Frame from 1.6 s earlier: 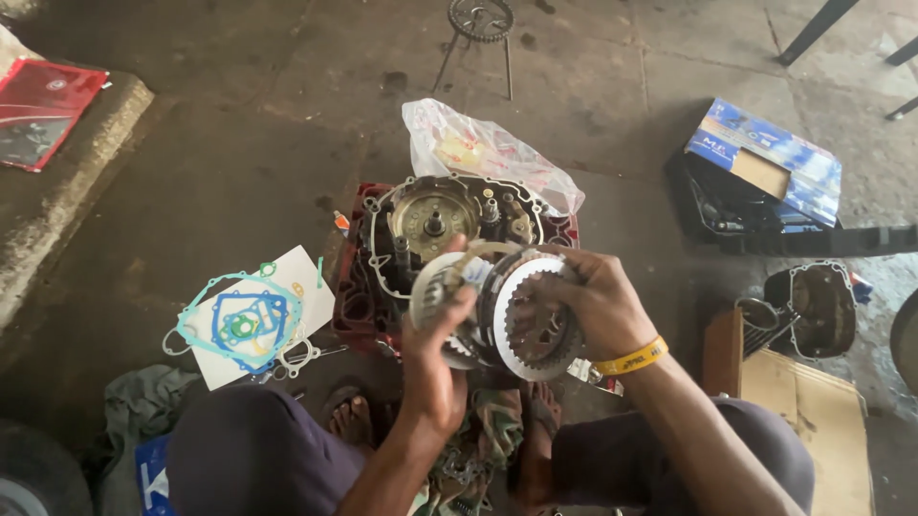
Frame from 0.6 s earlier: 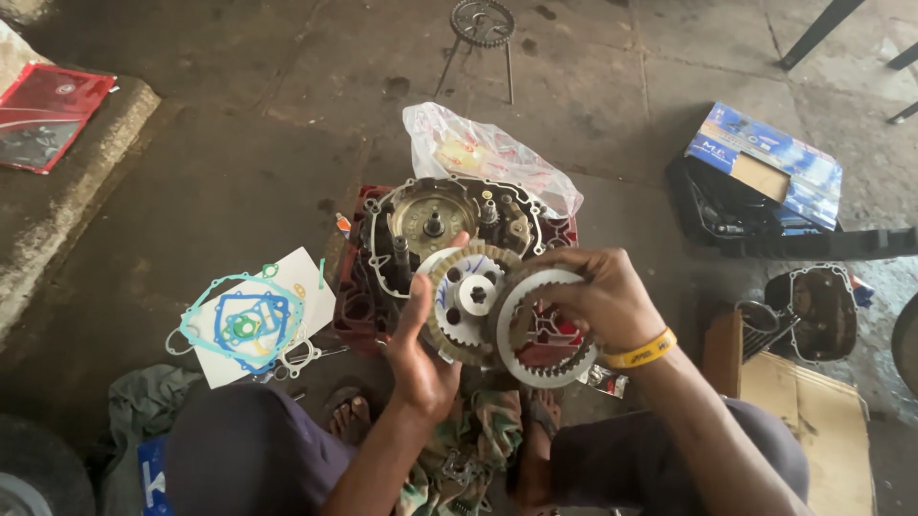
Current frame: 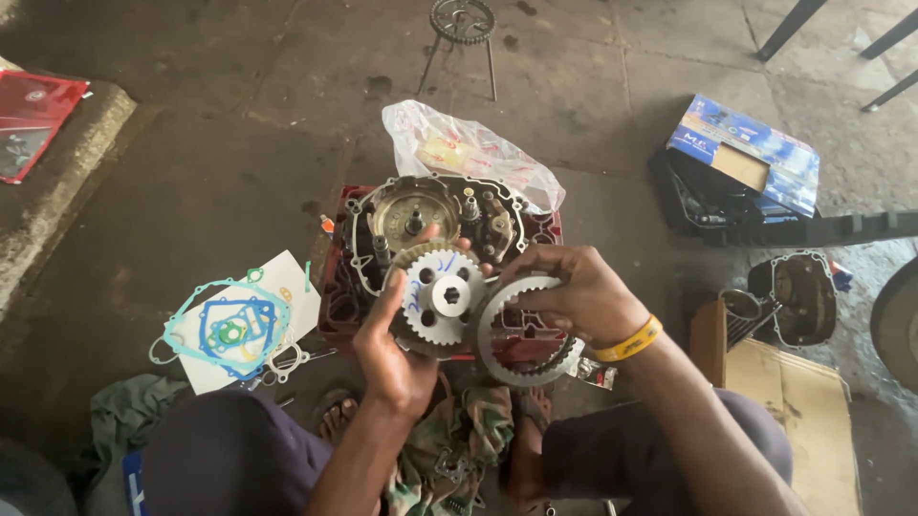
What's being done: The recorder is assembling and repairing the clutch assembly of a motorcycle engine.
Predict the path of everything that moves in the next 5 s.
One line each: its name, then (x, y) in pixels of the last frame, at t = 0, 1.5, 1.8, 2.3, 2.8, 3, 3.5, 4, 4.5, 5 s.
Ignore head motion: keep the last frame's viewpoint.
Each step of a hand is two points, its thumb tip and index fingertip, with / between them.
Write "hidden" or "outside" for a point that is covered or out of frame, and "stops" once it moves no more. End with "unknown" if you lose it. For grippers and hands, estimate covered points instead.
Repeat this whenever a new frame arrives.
silver toothed clutch hub with blue writing: (445, 297) (488, 344) (471, 333) (470, 319) (470, 322) (454, 317) (459, 307) (451, 304) (451, 304) (445, 300)
olive clutch friction ring: (442, 298) (492, 341) (473, 332) (466, 321) (460, 321) (443, 319) hidden hidden hidden hidden
steel clutch ring with inner teeth: (528, 330) (550, 280) (540, 271) (574, 246) (501, 304) (480, 304) (457, 306) (446, 306) (444, 303) (439, 303)
left hand: (389, 272)/(433, 230) (442, 319)/(490, 287) (425, 312)/(462, 286) (417, 315)/(439, 293) (437, 314)/(442, 285) (427, 309)/(437, 253) (383, 298)/(421, 265) (370, 294)/(418, 254) (372, 294)/(417, 256) (361, 292)/(409, 246)
right hand: (515, 304)/(504, 280) (561, 233)/(546, 232) (563, 221)/(554, 229) (627, 210)/(594, 232) (539, 268)/(512, 272) (538, 281)/(513, 276) (470, 374)/(487, 246) (435, 381)/(486, 250) (432, 377)/(492, 253) (451, 374)/(497, 236)

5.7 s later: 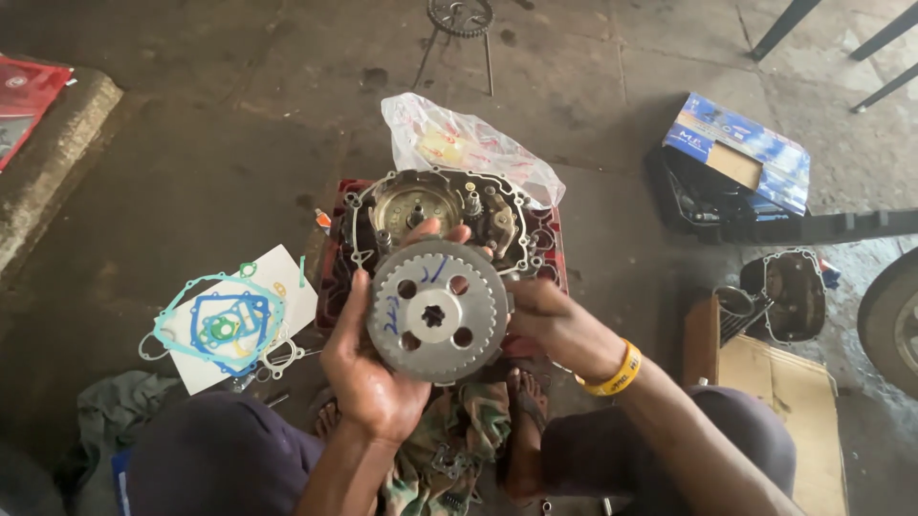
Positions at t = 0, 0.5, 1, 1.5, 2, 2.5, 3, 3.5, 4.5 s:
silver toothed clutch hub with blue writing: (435, 314) (438, 312) (433, 305) (435, 305) (433, 302) (431, 301) (427, 289) (423, 305) (442, 311)
brown clutch friction ring: hidden hidden (547, 209) (506, 238) (504, 236) (506, 223) (419, 293) (423, 308) (444, 317)
left hand: (354, 270)/(429, 226) (363, 270)/(435, 233) (353, 274)/(422, 236) (353, 278)/(409, 237) (345, 279)/(403, 240) (340, 280)/(396, 237) (322, 279)/(385, 237) (329, 270)/(395, 219) (361, 269)/(428, 224)
right hand: (504, 313)/(479, 295) (508, 299)/(491, 286) (595, 224)/(583, 217) (579, 243)/(556, 232) (580, 244)/(554, 231) (576, 240)/(551, 226) (486, 355)/(454, 325) (510, 278)/(491, 253) (517, 295)/(503, 285)

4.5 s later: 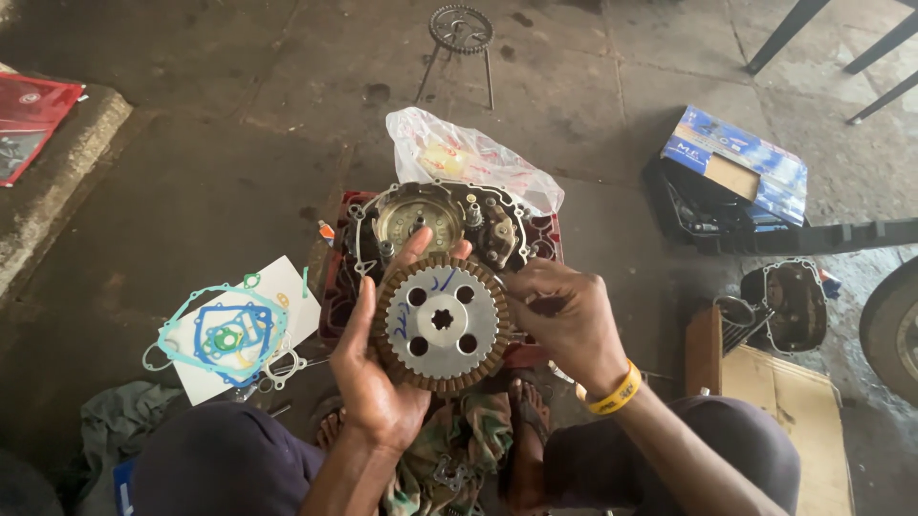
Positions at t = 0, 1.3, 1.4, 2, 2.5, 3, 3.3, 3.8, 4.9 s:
steel clutch ring with inner teeth: hidden (442, 303) (440, 308) (433, 311) (425, 314) (430, 315) (437, 321) (441, 315) (431, 311)
left hand: (363, 278)/(427, 235) (362, 287)/(404, 241) (364, 288)/(408, 242) (357, 286)/(403, 241) (340, 280)/(400, 232) (344, 276)/(409, 230) (353, 277)/(418, 234) (365, 279)/(427, 243) (346, 282)/(408, 245)
right hand: (515, 304)/(501, 293) (450, 385)/(460, 252) (445, 391)/(464, 236) (426, 392)/(464, 242) (512, 299)/(490, 277) (507, 306)/(486, 281) (495, 308)/(474, 297) (505, 286)/(494, 265) (575, 231)/(576, 224)

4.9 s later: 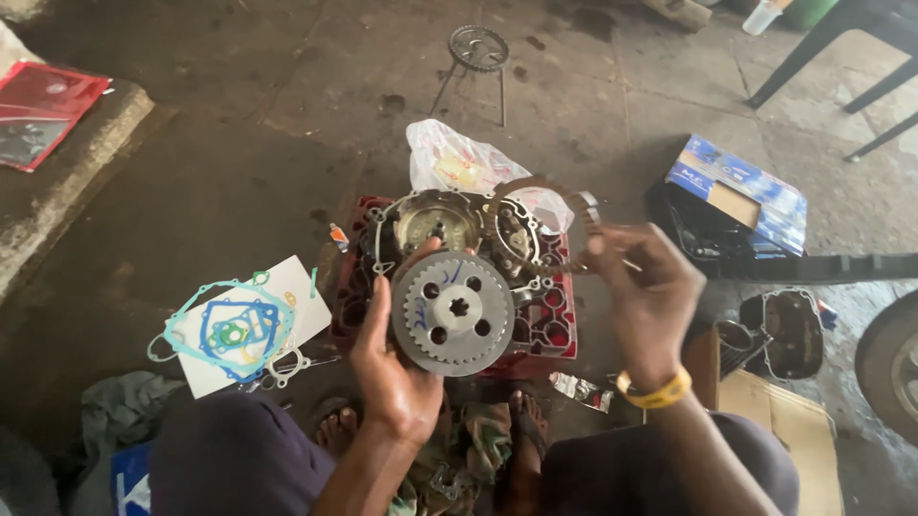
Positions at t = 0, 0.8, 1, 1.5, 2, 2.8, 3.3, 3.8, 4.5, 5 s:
silver toothed clutch hub with blue writing: (456, 308) (461, 316) (456, 317) (453, 314) (454, 315) (470, 348) (466, 337) (464, 337) (470, 333) (463, 316)
brown clutch friction ring: (541, 225) (458, 321) (454, 320) (451, 318) (457, 321) (465, 345) (460, 335) (457, 336) (463, 336) (459, 320)
steel clutch ring with inner teeth: hidden hidden hidden hidden hidden (505, 264) (522, 280) (519, 273) (480, 331) (584, 215)
left hand: (374, 280)/(434, 248) (380, 285)/(427, 250) (382, 284)/(428, 254) (373, 281)/(408, 271) (374, 282)/(416, 266) (366, 288)/(420, 271) (363, 287)/(412, 269) (363, 289)/(413, 271) (373, 290)/(420, 276) (379, 277)/(421, 270)
right hand: (594, 243)/(594, 237) (515, 297)/(514, 297) (529, 297)/(518, 289) (476, 363)/(465, 338) (506, 308)/(503, 308) (533, 276)/(516, 267) (541, 291)/(536, 285) (538, 287)/(533, 282) (507, 298)/(510, 292) (561, 275)/(562, 262)

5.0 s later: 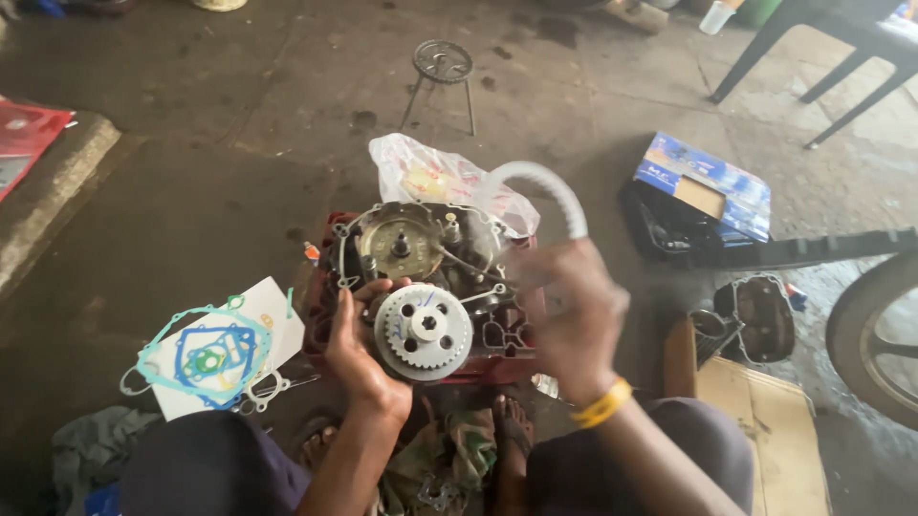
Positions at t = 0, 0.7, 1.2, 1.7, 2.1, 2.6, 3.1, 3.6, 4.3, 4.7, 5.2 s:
silver toothed clutch hub with blue writing: (427, 327) (420, 313) (412, 220) (422, 225) (416, 229) (429, 235) stops
brown clutch friction ring: (423, 331) (415, 311) (408, 226) (417, 231) (413, 233) (426, 239) (428, 247) (427, 244) (424, 243) hidden hidden
steel clutch ring with inner teeth: (528, 221) (433, 331) (539, 232) (479, 225) (481, 226) (519, 210) (438, 239) (430, 229) (426, 231) (424, 237) (422, 243)
left hand: (341, 293)/(382, 284) (364, 290)/(374, 262) (358, 198)/(381, 171) (359, 215)/(389, 175) (354, 207)/(383, 176) (370, 209)/(394, 189) (376, 204)/(392, 202) (365, 201)/(384, 200) (362, 202)/(380, 204) (361, 207)/(378, 205) (361, 209)/(382, 202)
right hand: (511, 279)/(510, 267) (451, 387)/(424, 356) (534, 232)/(512, 223) (473, 230)/(463, 215) (481, 228)/(470, 215) (572, 199)/(532, 209) (456, 274)/(440, 254) (440, 292)/(428, 267) (454, 276)/(487, 188) (476, 263)/(482, 201) (423, 302)/(456, 195)

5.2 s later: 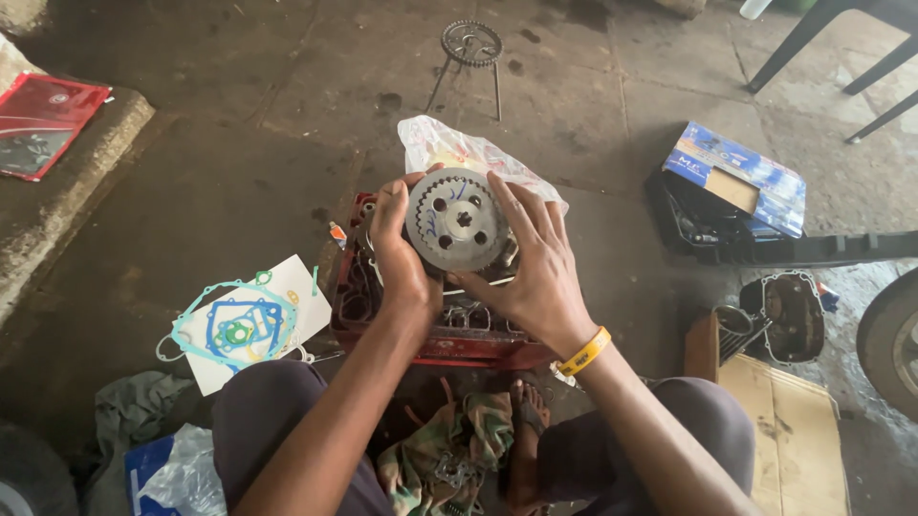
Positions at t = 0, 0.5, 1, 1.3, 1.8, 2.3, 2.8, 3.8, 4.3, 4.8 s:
silver toothed clutch hub with blue writing: (462, 219) (461, 216) (459, 220) (459, 219) (460, 220) (458, 218) (497, 251) (509, 250) (480, 242) (472, 241)
steel clutch ring with inner teeth: (458, 219) (457, 218) (458, 220) (457, 221) (456, 222) (456, 220) (495, 253) (509, 257) (478, 247) (470, 247)
olive clutch friction ring with outer tabs: hidden hidden hidden hidden hidden hidden hidden (516, 226) (586, 159) (561, 152)
left hand: (398, 185)/(418, 178) (400, 181)/(416, 176) (396, 184)/(413, 179) (399, 184)/(414, 180) (399, 186)/(417, 180) (395, 184)/(415, 175) (411, 188)/(461, 178) (446, 203)/(473, 174) (413, 196)/(445, 174) (405, 193)/(435, 178)
right hand: (458, 279)/(495, 171) (454, 278)/(503, 171) (494, 236)/(504, 186) (508, 228)/(503, 202) (446, 283)/(499, 170) (442, 280)/(502, 171) (511, 215)/(485, 205) (548, 190)/(524, 190) (642, 148)/(637, 129) (620, 161)/(609, 133)

